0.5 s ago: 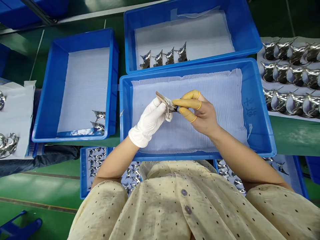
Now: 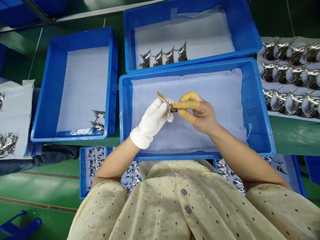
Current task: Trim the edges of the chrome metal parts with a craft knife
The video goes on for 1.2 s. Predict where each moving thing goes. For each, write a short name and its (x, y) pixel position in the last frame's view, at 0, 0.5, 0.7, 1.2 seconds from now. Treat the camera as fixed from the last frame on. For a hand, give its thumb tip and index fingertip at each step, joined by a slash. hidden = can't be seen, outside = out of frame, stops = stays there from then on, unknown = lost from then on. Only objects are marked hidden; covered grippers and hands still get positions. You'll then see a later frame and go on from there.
chrome metal part: (166, 104) (170, 104) (170, 104) (174, 107)
craft knife: (176, 110) (201, 92) (200, 101) (204, 95)
left hand: (170, 102)/(170, 105) (170, 105)/(171, 108) (169, 105)/(171, 106) (166, 99)/(168, 121)
right hand: (177, 113)/(170, 110) (195, 96)/(184, 95) (183, 113)/(181, 103) (187, 90)/(183, 91)

